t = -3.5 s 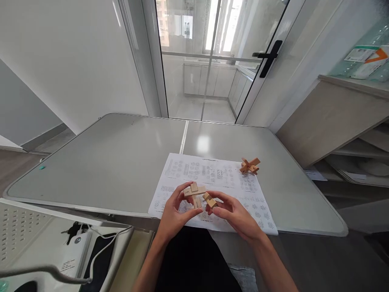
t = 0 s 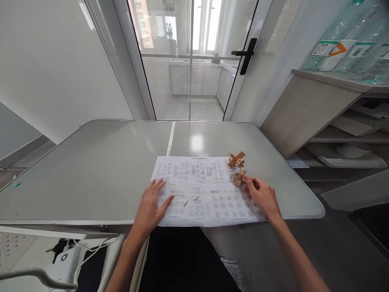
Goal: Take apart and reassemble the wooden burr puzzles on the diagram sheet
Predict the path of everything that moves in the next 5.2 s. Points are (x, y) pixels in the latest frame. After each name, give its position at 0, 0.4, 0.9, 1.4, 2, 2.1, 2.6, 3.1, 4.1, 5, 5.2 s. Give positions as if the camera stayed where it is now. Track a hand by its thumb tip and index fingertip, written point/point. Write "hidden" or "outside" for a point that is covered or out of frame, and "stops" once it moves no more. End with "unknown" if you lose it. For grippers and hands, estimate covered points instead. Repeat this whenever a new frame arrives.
brown wooden puzzle slat with C-shaped notch: (236, 160) (236, 160) (236, 160) (236, 160) (236, 160) (236, 160) (231, 159) (202, 195) (208, 212) (202, 202) (200, 200)
brown wooden puzzle slat with side notch: hidden hidden hidden hidden hidden hidden hidden (201, 198) (205, 211) (193, 197) (192, 198)
brown wooden puzzle slat with closed slot: hidden hidden hidden hidden hidden hidden hidden (202, 192) (203, 216) (194, 209) (194, 203)
left hand: (171, 196)/(166, 181) (156, 183)/(150, 172) (154, 185)/(152, 175) (154, 185)/(152, 175) (153, 184)/(152, 176) (153, 185)/(153, 176) (153, 185)/(152, 176) (195, 223)/(184, 174) (208, 241)/(207, 194) (203, 230)/(199, 186) (201, 225)/(201, 195)
right hand: (244, 176)/(245, 189) (248, 176)/(248, 193) (249, 178)/(249, 194) (249, 179)/(249, 193) (251, 176)/(250, 189) (252, 172)/(250, 181) (235, 157)/(239, 168) (212, 191)/(219, 206) (220, 207)/(225, 229) (208, 195)/(214, 214) (208, 193)/(213, 211)

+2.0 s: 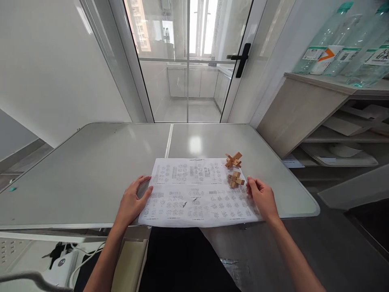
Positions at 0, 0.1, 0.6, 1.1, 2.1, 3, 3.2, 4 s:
brown wooden puzzle slat with C-shaped notch: (233, 161) (233, 161) (228, 160) (200, 195) (207, 212) (200, 202) (198, 201) (204, 189)
brown wooden puzzle slat with side notch: hidden hidden hidden (198, 198) (203, 211) (191, 198) (190, 198) (170, 194)
brown wooden puzzle slat with closed slot: hidden hidden hidden (200, 192) (201, 216) (193, 209) (192, 203) (201, 189)
left hand: (152, 186)/(151, 178) (152, 187)/(151, 178) (152, 187)/(151, 178) (194, 223)/(183, 175) (206, 241)/(205, 194) (201, 229)/(197, 187) (199, 225)/(199, 195) (175, 192)/(175, 186)
right hand: (248, 177)/(247, 189) (249, 172)/(247, 182) (232, 158)/(236, 169) (209, 192)/(217, 206) (217, 207)/(222, 228) (206, 195)/(212, 213) (205, 194)/(211, 211) (214, 187)/(216, 202)

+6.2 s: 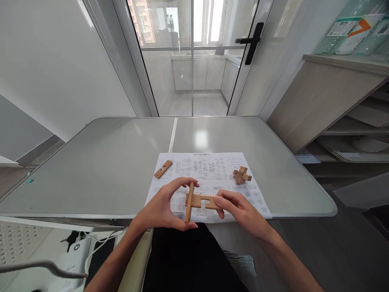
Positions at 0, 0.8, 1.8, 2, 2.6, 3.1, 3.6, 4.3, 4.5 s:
brown wooden puzzle slat with C-shaped notch: (203, 201) (209, 207) (213, 202) (211, 202) (208, 198) (201, 199) (179, 182) (174, 178) (171, 176)
brown wooden puzzle slat with closed slot: (190, 202) (190, 205) (170, 175) (172, 176) (168, 176) (170, 175) (170, 175) (171, 172) (169, 171)
left hand: (196, 227)/(198, 185) (196, 229)/(198, 187) (176, 191)/(174, 164) (176, 191)/(178, 167) (171, 187)/(180, 172) (195, 205)/(195, 199) (177, 186)/(173, 181) (172, 181)/(167, 178) (169, 178)/(162, 170)
right hand: (213, 195)/(224, 215) (219, 199)/(229, 220) (223, 196)/(232, 217) (221, 196)/(229, 216) (214, 192)/(222, 211) (206, 195)/(211, 210) (226, 198)/(228, 209) (232, 198)/(235, 209) (239, 195)/(241, 207)

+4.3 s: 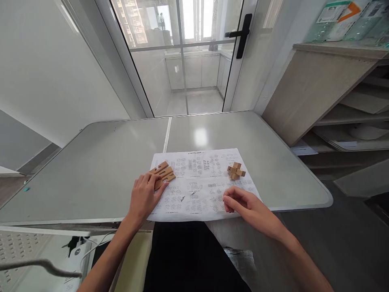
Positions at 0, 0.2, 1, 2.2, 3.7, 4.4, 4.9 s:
light wooden burr puzzle: (236, 171) (236, 171) (234, 171) (186, 216) (189, 233) (177, 237) (209, 217)
brown wooden puzzle slat with C-shaped notch: (167, 179) (163, 178) (162, 170) (160, 173) stops
brown wooden puzzle slat with closed slot: (164, 173) (162, 172) (160, 166) stops
left hand: (166, 183)/(161, 179) (163, 179)/(156, 172) (166, 180)/(163, 170) (187, 233)/(196, 217) (189, 253)/(200, 234) (178, 253)/(190, 237) (219, 239)/(215, 210)
right hand: (223, 196)/(227, 207) (230, 193)/(233, 204) (238, 174)/(240, 172) (197, 217)/(191, 213) (187, 248)/(173, 219) (175, 248)/(163, 224) (213, 242)/(210, 200)

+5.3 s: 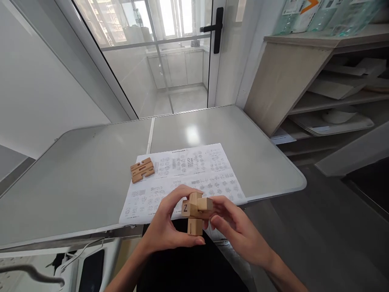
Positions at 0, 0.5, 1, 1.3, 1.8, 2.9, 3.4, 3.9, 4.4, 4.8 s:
light wooden burr puzzle: (196, 213) (180, 227) (142, 225) (144, 222) (169, 214) (184, 191) (176, 193) (183, 191) (167, 191) (134, 199)
light notched wooden piece: hidden (191, 218) (170, 207) (182, 192) (182, 190) (198, 179) (182, 193) hidden hidden hidden
left hand: (207, 248)/(202, 198) (185, 273)/(192, 212) (141, 250)/(151, 211) (154, 236)/(145, 208) (180, 230)/(170, 201) (190, 197)/(178, 187) (182, 200)/(171, 184) (191, 197)/(180, 180) (178, 193)/(169, 181) (144, 195)/(131, 190)
right hand: (210, 217)/(202, 208) (191, 225)/(198, 230) (179, 209)/(178, 205) (186, 191)/(188, 187) (192, 200)/(187, 192) (204, 183)/(203, 179) (191, 195)/(181, 188) (194, 192)/(189, 186) (198, 188)/(193, 183) (196, 190)/(192, 185)

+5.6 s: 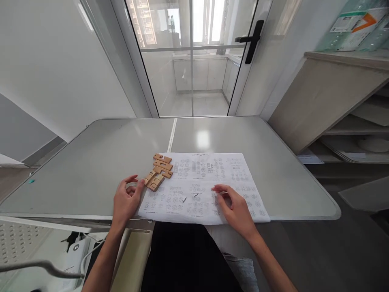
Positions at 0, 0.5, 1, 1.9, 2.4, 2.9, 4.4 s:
brown wooden puzzle slat with side notch: (162, 158) (162, 158) (164, 158) (176, 160) (203, 172) (202, 172) (214, 184)
brown wooden puzzle slat with closed slot: (163, 165) (163, 165) (166, 166) (177, 167) (197, 181) stops
left hand: (145, 179)/(139, 176) (162, 175)/(153, 167) (178, 169)/(164, 154) (192, 176)/(184, 160) (206, 194)/(203, 168) (196, 195)/(191, 170) (201, 192)/(193, 167)
right hand: (218, 194)/(213, 189) (219, 194)/(214, 188) (219, 194)/(213, 189) (219, 194)/(213, 189) (218, 193)/(212, 188) (205, 180)/(201, 176) (221, 188)/(220, 193)

